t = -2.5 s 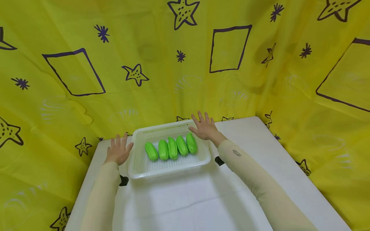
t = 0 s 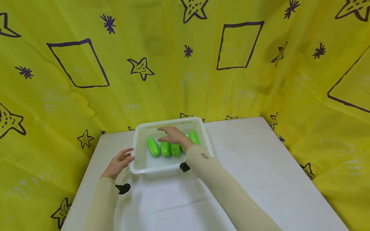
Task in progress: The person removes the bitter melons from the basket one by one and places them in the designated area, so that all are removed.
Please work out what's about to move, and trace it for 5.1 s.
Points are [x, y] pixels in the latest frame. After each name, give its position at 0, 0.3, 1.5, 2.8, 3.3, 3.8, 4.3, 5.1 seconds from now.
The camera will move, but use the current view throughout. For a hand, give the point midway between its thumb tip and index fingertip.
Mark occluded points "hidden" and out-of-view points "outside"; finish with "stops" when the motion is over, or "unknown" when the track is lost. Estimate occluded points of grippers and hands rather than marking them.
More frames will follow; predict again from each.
right hand: [160, 135] [157, 137] [152, 137] [150, 143] [148, 144] [147, 146] stops

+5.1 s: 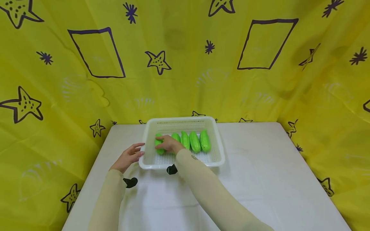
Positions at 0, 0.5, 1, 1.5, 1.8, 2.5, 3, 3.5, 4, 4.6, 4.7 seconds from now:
green bitter melon: [160, 144] [159, 145] [160, 142] [163, 137] [166, 134] [178, 127] [194, 124] [212, 123] [225, 127] [229, 134] [229, 136]
right hand: [157, 144] [157, 141] [158, 139] [162, 133] [164, 132] [177, 126] [194, 122] [215, 120] [228, 124] [231, 132] [231, 134]

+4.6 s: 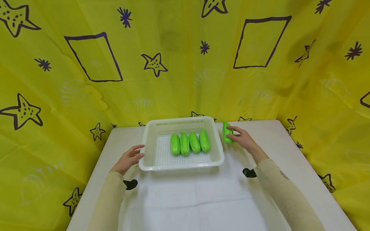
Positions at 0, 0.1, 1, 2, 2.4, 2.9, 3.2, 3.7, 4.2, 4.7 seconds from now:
right hand: [230, 132] [230, 133] [229, 138] [231, 137] [231, 136] [233, 133] [234, 127] [229, 118] [222, 116] [214, 117]

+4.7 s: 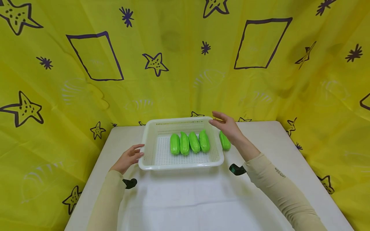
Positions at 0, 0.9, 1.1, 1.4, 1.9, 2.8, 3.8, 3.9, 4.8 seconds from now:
right hand: [214, 117] [197, 119] [192, 119] [184, 121] [178, 124] [173, 132] [167, 137] stops

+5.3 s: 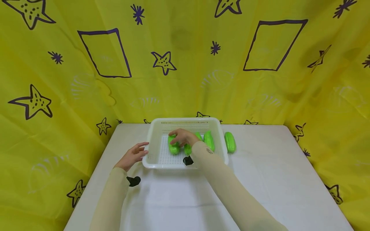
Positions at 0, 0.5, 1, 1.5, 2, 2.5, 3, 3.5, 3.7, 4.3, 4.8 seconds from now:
green bitter melon: [173, 144] [173, 145] [172, 144] [170, 139] [173, 132] [177, 127] [189, 126] [214, 132] [222, 135] [246, 141] [245, 146]
right hand: [172, 140] [170, 143] [170, 142] [168, 137] [171, 129] [176, 125] [189, 123] [214, 130] [224, 133] [247, 139] [245, 144]

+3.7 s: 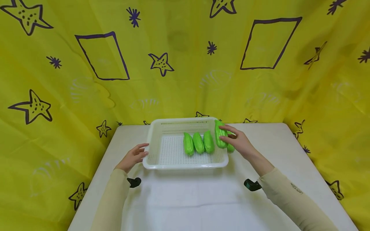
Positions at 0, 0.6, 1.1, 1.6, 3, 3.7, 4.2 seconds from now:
green bitter melon: [221, 134] [245, 140] [244, 145] [243, 143] stops
right hand: [223, 132] [246, 137] [244, 142] [243, 140] [242, 139] [244, 136] [247, 133]

